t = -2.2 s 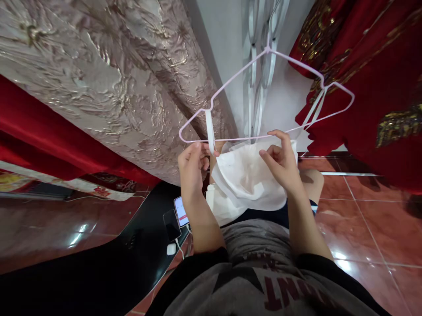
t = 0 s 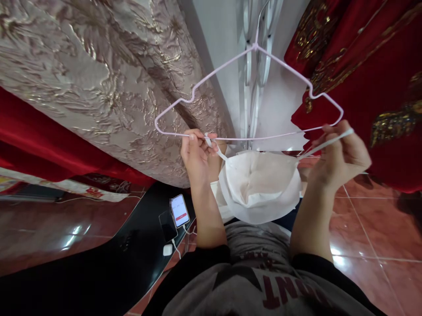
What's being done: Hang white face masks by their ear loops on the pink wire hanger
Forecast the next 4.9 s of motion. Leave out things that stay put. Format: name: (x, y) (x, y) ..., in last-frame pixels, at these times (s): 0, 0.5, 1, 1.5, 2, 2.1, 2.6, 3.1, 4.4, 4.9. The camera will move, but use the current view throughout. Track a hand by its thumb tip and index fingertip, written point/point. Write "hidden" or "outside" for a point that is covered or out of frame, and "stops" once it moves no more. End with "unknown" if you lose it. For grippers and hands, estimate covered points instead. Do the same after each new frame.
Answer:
white face mask with loops: (260, 184) (241, 179) (243, 180) (247, 177) (242, 178) (244, 178) (247, 177) (256, 176) (248, 175) (244, 177)
left hand: (191, 124)/(199, 141) (174, 142)/(153, 148) (191, 98)/(175, 93) (179, 116)/(179, 112) (196, 107)/(188, 101) (196, 108)/(184, 100) (194, 126)/(196, 129) (191, 128)/(192, 132) (101, 130)/(131, 119) (175, 133)/(176, 128)
right hand: (299, 127)/(305, 106) (278, 143)/(285, 119) (279, 141)/(286, 121) (274, 142)/(279, 125) (271, 145)/(277, 128) (270, 145)/(276, 128) (291, 141)/(304, 126) (320, 97)/(333, 91) (259, 148)/(258, 143) (254, 151)/(252, 148)

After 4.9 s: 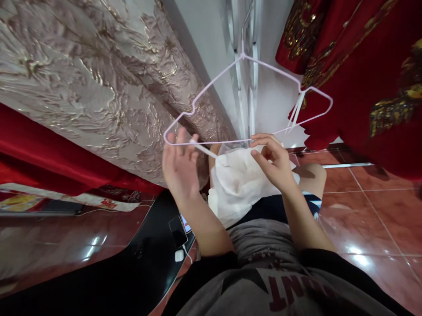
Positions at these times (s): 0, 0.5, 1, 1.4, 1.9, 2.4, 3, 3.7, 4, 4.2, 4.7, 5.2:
pink wire hanger: (245, 102) (242, 102) (241, 100) (243, 100) (254, 99) (250, 101) (250, 101) (257, 96) (255, 96) (250, 99) stops
white face mask with loops: (244, 177) (251, 176) (271, 169) (251, 183) (238, 182) (238, 181) (242, 179) (253, 175) (275, 166) (257, 174) (247, 174) (244, 175)
left hand: (175, 142)/(175, 136) (190, 133)/(194, 136) (194, 134)/(197, 137) (201, 139)/(197, 137) (167, 153)/(113, 163) (179, 147)/(131, 116) (173, 91)/(150, 77) (200, 131)/(204, 137) (204, 133)/(202, 139) (207, 132)/(200, 139) (214, 144)/(208, 140) (112, 130)/(153, 117)
right hand: (251, 152)/(249, 149) (290, 120)/(290, 119) (370, 116)/(361, 107) (267, 144)/(272, 124) (276, 136)/(284, 123) (273, 140)/(279, 128) (274, 137)/(278, 128) (316, 131)/(321, 117) (332, 97)/(341, 81) (296, 104)/(306, 87) (251, 152)/(248, 137) (256, 148)/(251, 136)

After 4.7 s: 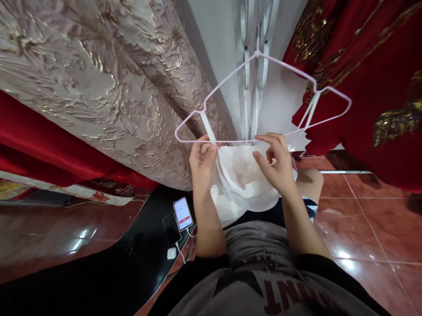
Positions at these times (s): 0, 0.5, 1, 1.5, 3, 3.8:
pink wire hanger: (260, 102) (259, 100) (253, 100) (250, 100) (263, 102) (258, 100)
white face mask with loops: (248, 176) (248, 177) (251, 180) (256, 179) (246, 183) hidden
left hand: (217, 142)/(210, 138) (112, 120)/(156, 110) (196, 133)/(208, 137) (189, 128)/(202, 144) (208, 116)/(185, 89) (193, 130)/(200, 142)
right hand: (254, 153)/(252, 138) (259, 150)/(254, 137) (260, 152)/(259, 135) (298, 119)/(300, 125) (274, 146)/(281, 138) unknown

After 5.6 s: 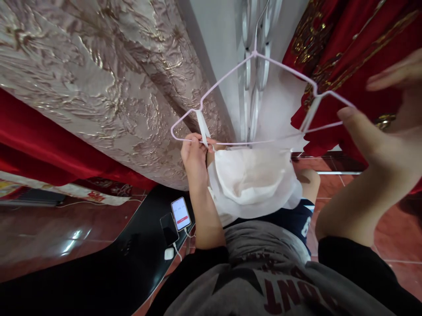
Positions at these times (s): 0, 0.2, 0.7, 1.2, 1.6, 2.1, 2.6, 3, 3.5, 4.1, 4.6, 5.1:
pink wire hanger: (257, 102) (254, 103) (261, 100) (261, 100) (256, 102) (247, 101) (242, 101) (246, 101) (254, 101) (259, 103) (263, 102) (267, 101)
white face mask with loops: (254, 180) (251, 177) (245, 177) (251, 181) (238, 175) (254, 181) (250, 179) (270, 173) (244, 187) (240, 182) (248, 184) (247, 182)
left hand: (192, 127)/(199, 140) (192, 128)/(198, 141) (216, 145)/(216, 145) (188, 139)/(206, 152) (156, 140)/(156, 132) (188, 133)/(199, 141) (186, 129)/(198, 143) (192, 130)/(201, 143) (195, 143)/(195, 139) (192, 124)/(188, 113) (199, 133)/(200, 122) (193, 136)/(193, 136)

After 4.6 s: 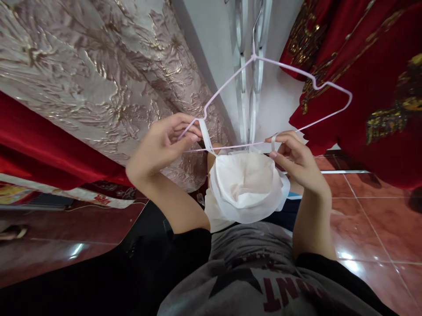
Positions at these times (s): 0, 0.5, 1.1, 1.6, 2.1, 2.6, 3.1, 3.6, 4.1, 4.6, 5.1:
pink wire hanger: (258, 104) (262, 102) (251, 101) (252, 102) (252, 102) (257, 103) (255, 103) (247, 102) (244, 104) (249, 103) (260, 103)
white face mask with loops: (247, 184) (245, 182) (254, 182) (259, 172) (246, 179) (242, 182) (242, 175) (256, 179) (255, 168) (246, 187) (236, 183)
left hand: (198, 136)/(198, 125) (192, 139)/(193, 139) (186, 139)/(182, 141) (183, 136)/(180, 136) (184, 138)/(184, 137) (212, 154)/(222, 151) (137, 130)/(164, 120) (204, 143)/(208, 138) (203, 137)/(207, 143) (209, 142)/(212, 140) (182, 136)/(173, 126)
right hand: (269, 154)/(266, 145) (265, 163)/(266, 141) (326, 148)/(350, 131) (309, 110)/(323, 97) (257, 151)/(254, 145) (253, 154)/(252, 154) (255, 157)/(254, 157) (298, 132)/(299, 124) (357, 87)/(340, 84) (259, 149)/(255, 135) (268, 146)/(264, 139)

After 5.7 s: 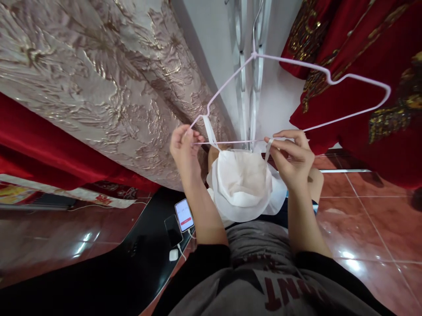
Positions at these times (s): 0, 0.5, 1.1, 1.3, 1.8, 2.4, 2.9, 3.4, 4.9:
pink wire hanger: (266, 102) (251, 102) (251, 103) (253, 102) (257, 102) (263, 96) (260, 96) (247, 99) (248, 99)
white face mask with loops: (241, 183) (261, 175) (247, 177) (245, 174) (244, 174) (245, 173) (234, 175) (250, 177) (254, 173)
left hand: (195, 126)/(193, 129) (172, 127)/(184, 137) (177, 127)/(187, 135) (182, 132)/(195, 135) (220, 140)/(219, 144) (224, 143)/(222, 151) (160, 142)/(160, 135) (199, 131)/(210, 141) (197, 130)/(209, 141)
right hand: (268, 146)/(263, 142) (331, 119)/(349, 103) (277, 137)/(275, 122) (253, 157)/(254, 136) (251, 157)/(257, 136) (255, 156)/(260, 135) (255, 159)/(260, 136) unknown

